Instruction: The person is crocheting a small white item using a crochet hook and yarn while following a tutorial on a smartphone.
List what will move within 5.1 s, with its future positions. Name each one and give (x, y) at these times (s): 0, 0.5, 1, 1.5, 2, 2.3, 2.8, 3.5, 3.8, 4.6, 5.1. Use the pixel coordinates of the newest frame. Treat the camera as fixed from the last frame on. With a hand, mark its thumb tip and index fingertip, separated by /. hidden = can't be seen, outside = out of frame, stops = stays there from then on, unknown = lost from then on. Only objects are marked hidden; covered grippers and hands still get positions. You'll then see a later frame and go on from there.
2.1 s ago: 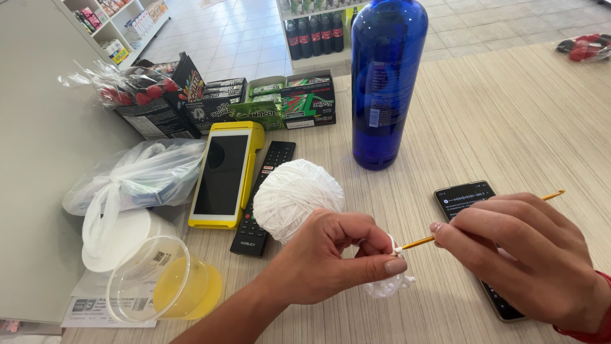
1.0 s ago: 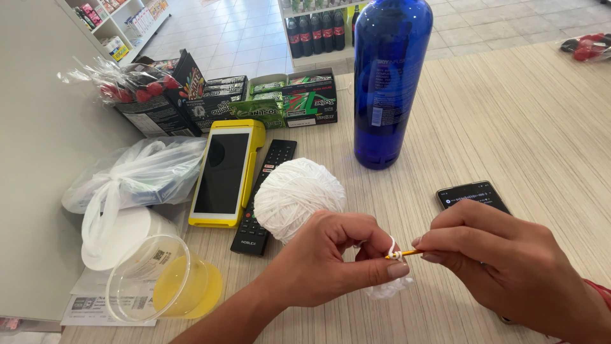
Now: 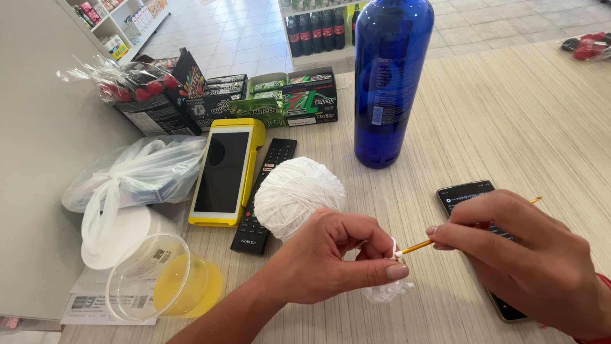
gold crochet hook: (423, 244) (428, 244) (427, 249) (423, 264) (422, 276) (424, 275) (425, 257) (428, 257) (426, 250) (425, 242) (417, 242)
small white crochet piece: (388, 287) (387, 285) (394, 284) (396, 294) (401, 306) (405, 303) (404, 276) (405, 276) (404, 277) (394, 267) (392, 264)
left hand: (404, 273)/(388, 271) (402, 271)/(390, 270) (396, 270)/(389, 270) (398, 284)/(397, 286) (400, 294)/(399, 296) (400, 291)/(402, 293) (402, 271)/(393, 269) (402, 272)/(396, 271) (401, 272)/(393, 270) (397, 256)/(385, 257) (398, 249)/(384, 254)
right hand: (450, 232)/(438, 234) (459, 237)/(444, 238) (454, 244)/(443, 239) (462, 236)/(441, 257) (449, 244)/(433, 265) (436, 257)/(430, 273) (432, 245)/(431, 267) (433, 245)/(434, 267) (451, 234)/(439, 238) (459, 240)/(441, 232) (446, 253)/(437, 240)

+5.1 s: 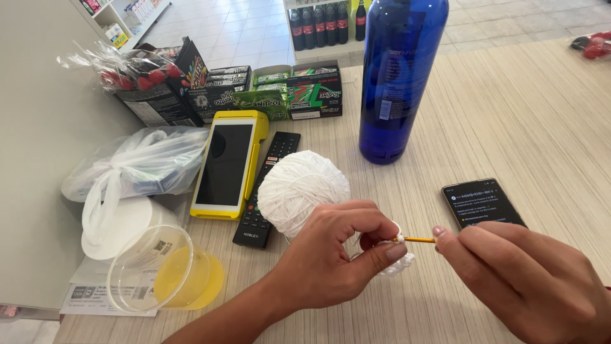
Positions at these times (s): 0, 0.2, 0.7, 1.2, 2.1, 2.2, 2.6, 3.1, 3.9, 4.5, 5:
gold crochet hook: (426, 240) (422, 239) (406, 243) (403, 241) (403, 229) (401, 230) (408, 229) (415, 240) (408, 239) (412, 246) (412, 236)
small white crochet piece: (400, 262) (400, 260) (401, 260) (398, 251) (409, 248) (410, 249) (413, 247) (412, 252) (413, 257) (405, 259) (408, 251)
left hand: (406, 246)/(391, 252) (405, 245)/(388, 251) (406, 246)/(397, 253) (416, 256)/(414, 240) (408, 237)/(408, 230) (411, 238)/(411, 228) (412, 240)/(412, 228) (404, 253)/(399, 215) (416, 246)/(410, 245) (404, 241)/(396, 247) (407, 243)/(395, 248)
right hand: (455, 251)/(446, 238) (459, 258)/(443, 234) (444, 242)/(416, 229) (435, 240)/(415, 232) (433, 241)/(414, 219) (433, 243)/(413, 225) (434, 242)/(421, 226) (435, 249)/(430, 229) (425, 248)/(421, 247) (419, 257)/(420, 259) (421, 250)/(418, 248)

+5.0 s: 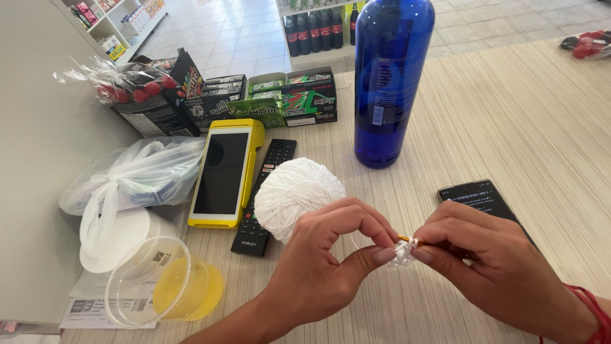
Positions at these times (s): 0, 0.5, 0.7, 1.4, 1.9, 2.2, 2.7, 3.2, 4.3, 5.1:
gold crochet hook: (406, 239) (407, 245) (406, 246) (407, 242) (410, 241) (410, 241) (410, 244) (411, 238) (419, 228) (427, 223)
small white crochet piece: (401, 254) (398, 260) (398, 260) (399, 255) (399, 244) (401, 234) (398, 232) (398, 230) (401, 246) (400, 244)
left hand: (398, 247)/(387, 251) (392, 242)/(377, 248) (390, 240)/(378, 248) (407, 252)/(396, 227) (404, 248)/(391, 233) (401, 243)/(393, 234) (401, 245)/(396, 238) (399, 237)/(392, 237) (388, 228)/(379, 219) (360, 208)/(349, 206)
right hand: (415, 252)/(411, 250) (416, 256)/(412, 253) (414, 256)/(412, 255) (414, 259)/(411, 234) (415, 254)/(412, 227) (416, 254)/(414, 226) (418, 253)/(415, 229) (413, 256)/(412, 228) (418, 244)/(420, 248) (424, 240)/(426, 248)

